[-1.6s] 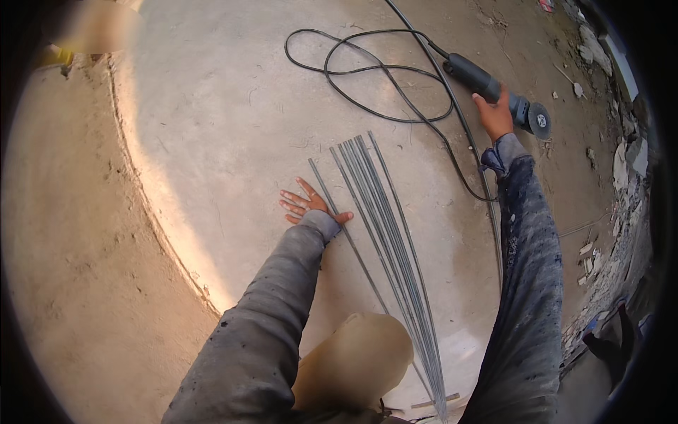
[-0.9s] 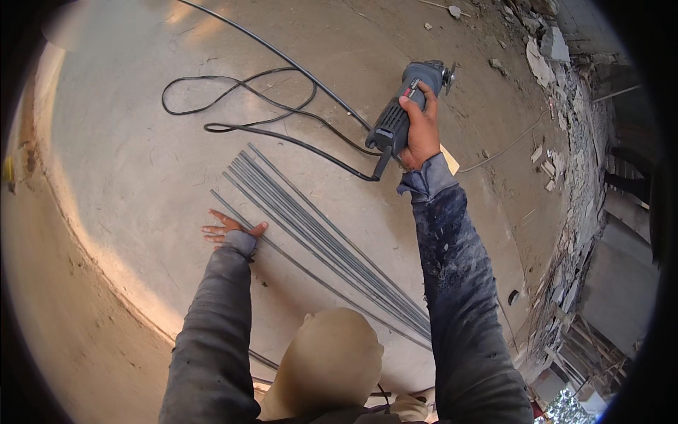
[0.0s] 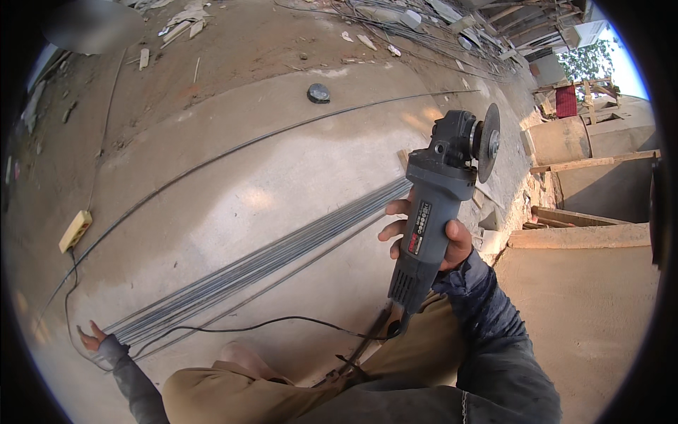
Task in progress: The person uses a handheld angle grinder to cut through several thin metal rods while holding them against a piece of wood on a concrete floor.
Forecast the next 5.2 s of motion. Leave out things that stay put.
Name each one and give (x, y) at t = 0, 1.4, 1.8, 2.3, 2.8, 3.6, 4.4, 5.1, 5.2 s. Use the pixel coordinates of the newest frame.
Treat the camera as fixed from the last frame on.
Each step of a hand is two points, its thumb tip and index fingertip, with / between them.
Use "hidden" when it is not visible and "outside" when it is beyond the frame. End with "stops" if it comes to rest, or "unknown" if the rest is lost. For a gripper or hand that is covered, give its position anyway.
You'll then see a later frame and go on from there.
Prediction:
grey corded angle grinder: (436, 207) (463, 197) (459, 208) (466, 204) (454, 211) (447, 213) (440, 211) (435, 208) (435, 208)
bundle of thin metal rods: (291, 249) (291, 249) (291, 249) (341, 212) (340, 210) (346, 210) (346, 210) (339, 217) (339, 218)
left hand: (92, 323)/(80, 328) (446, 253)/(448, 207) (395, 226)/(395, 197) (377, 210)/(373, 182) (383, 203)/(361, 184) (385, 213)/(372, 183) (387, 203)/(379, 179) stops
right hand: (451, 218)/(399, 191) (465, 189)/(452, 186) (454, 211)/(454, 207) (459, 211)/(462, 197) (448, 219)/(449, 207) (442, 219)/(443, 209) (437, 218)/(437, 205) stops

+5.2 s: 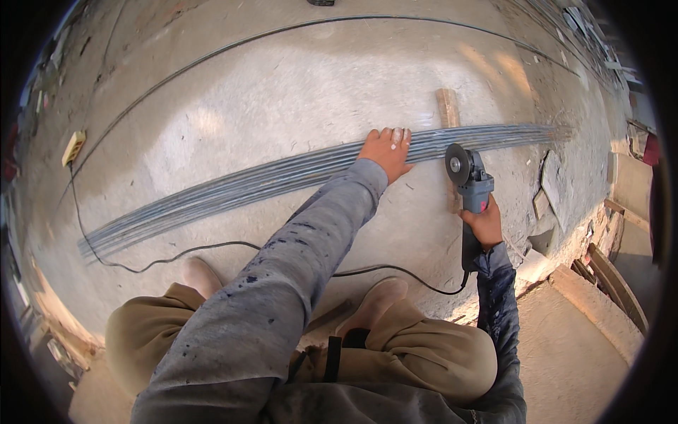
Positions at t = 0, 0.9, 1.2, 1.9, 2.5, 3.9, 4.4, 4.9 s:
grey corded angle grinder: (475, 197) (475, 193) (476, 184) (480, 164) (481, 177) (479, 161) (480, 187) (479, 182)
bundle of thin metal rods: (323, 164) (288, 175) stops
right hand: (465, 211)/(474, 192) (467, 205)/(475, 188) (465, 196)/(474, 180) (468, 176)/(476, 162) (469, 193)/(477, 175) (469, 175)/(477, 160) (468, 202)/(477, 185) (469, 199)/(476, 179)

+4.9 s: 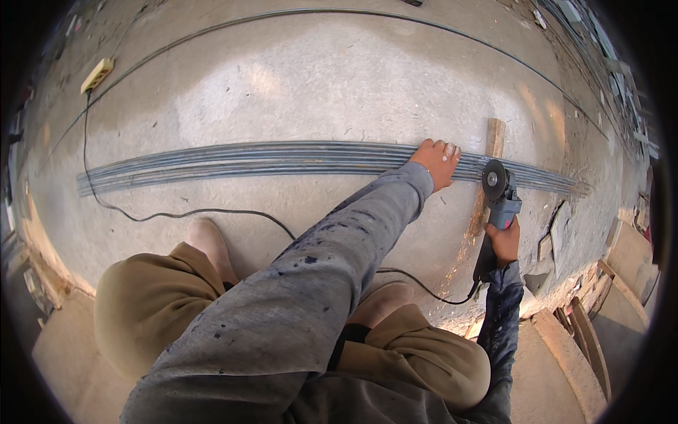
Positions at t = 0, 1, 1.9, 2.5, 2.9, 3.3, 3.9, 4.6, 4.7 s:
grey corded angle grinder: (501, 213) (501, 212) (507, 195) (499, 217) (497, 221) (500, 220) (486, 248) (481, 245) (480, 244)
bundle of thin metal rods: (328, 158) (328, 158) (328, 158) (328, 158) (328, 158) (328, 158) (407, 152) (359, 147) (359, 147)
left hand: (449, 181)/(454, 149) (450, 181)/(454, 148) (449, 182)/(455, 150) (449, 181)/(454, 148) (449, 181)/(453, 149) (448, 168)/(458, 147) (416, 173)/(421, 170) (421, 199)/(419, 192) (422, 199)/(420, 193)
right hand: (489, 226)/(499, 209) (488, 225)/(498, 210) (495, 206)/(503, 194) (486, 228)/(497, 213) (484, 233)/(496, 217) (485, 230)/(495, 217) (474, 254)/(485, 241) (469, 255)/(482, 242) (468, 253)/(481, 242)

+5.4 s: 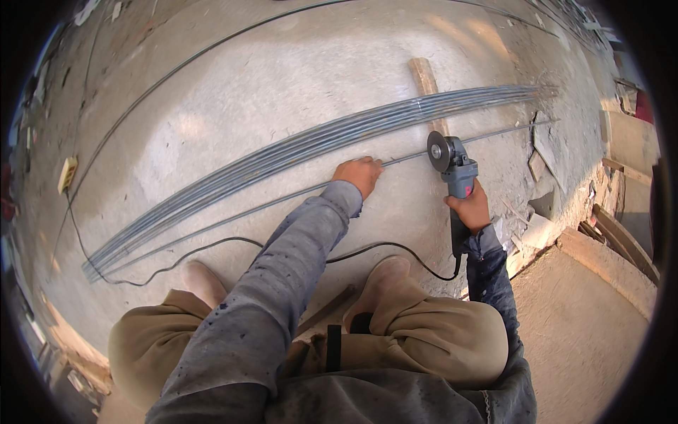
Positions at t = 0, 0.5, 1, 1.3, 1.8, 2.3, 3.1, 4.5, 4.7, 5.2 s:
thin metal rod: (347, 176) (335, 181) (328, 182) stops

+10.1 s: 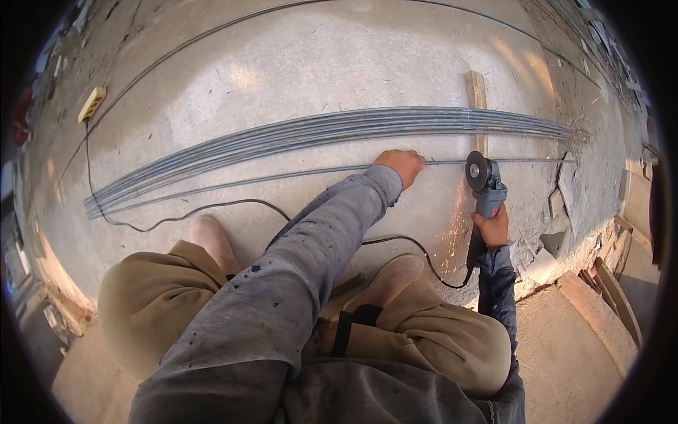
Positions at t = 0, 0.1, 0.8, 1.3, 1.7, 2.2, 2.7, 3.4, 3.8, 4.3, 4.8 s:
thin metal rod: (354, 167) (355, 167) (355, 168) (347, 172) (295, 181) stops
left hand: (419, 167)/(418, 164) (419, 166)/(418, 164) (417, 166)/(420, 159) (419, 169)/(420, 160) (409, 134)/(421, 126) (409, 159)/(417, 150) (415, 162)/(417, 155) stops

